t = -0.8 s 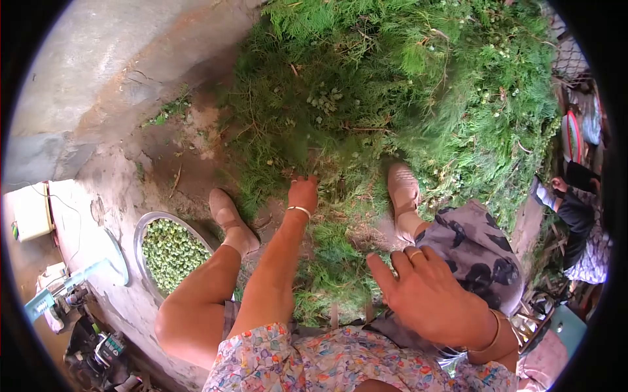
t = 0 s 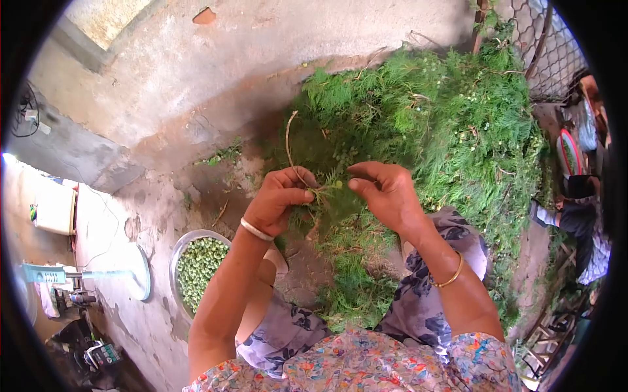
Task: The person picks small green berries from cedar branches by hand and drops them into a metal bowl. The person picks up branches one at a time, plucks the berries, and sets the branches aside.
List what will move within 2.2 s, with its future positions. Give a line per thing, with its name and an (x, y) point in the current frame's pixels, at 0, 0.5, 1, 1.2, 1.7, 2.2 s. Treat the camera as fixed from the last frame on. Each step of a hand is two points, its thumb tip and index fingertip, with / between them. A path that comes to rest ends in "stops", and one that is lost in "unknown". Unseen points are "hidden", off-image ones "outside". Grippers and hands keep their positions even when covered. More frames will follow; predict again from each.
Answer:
cedar sprig with thin curved stem: (307, 184) (310, 191) (288, 184) (301, 184) (289, 185) (302, 189)
cedar branch with forked stem: (332, 204) (335, 209) (312, 194) (322, 193) (345, 180) (383, 182)
left hand: (309, 197)/(311, 183) (317, 191)/(320, 184) (286, 170)/(297, 169) (300, 171)/(310, 169) (300, 173)/(301, 168) (331, 197)/(332, 194)
right hand: (356, 180)/(356, 169) (342, 179)/(339, 182) (347, 183)/(340, 176) (328, 204)/(326, 198) (342, 194)/(352, 208) (397, 129)/(390, 165)

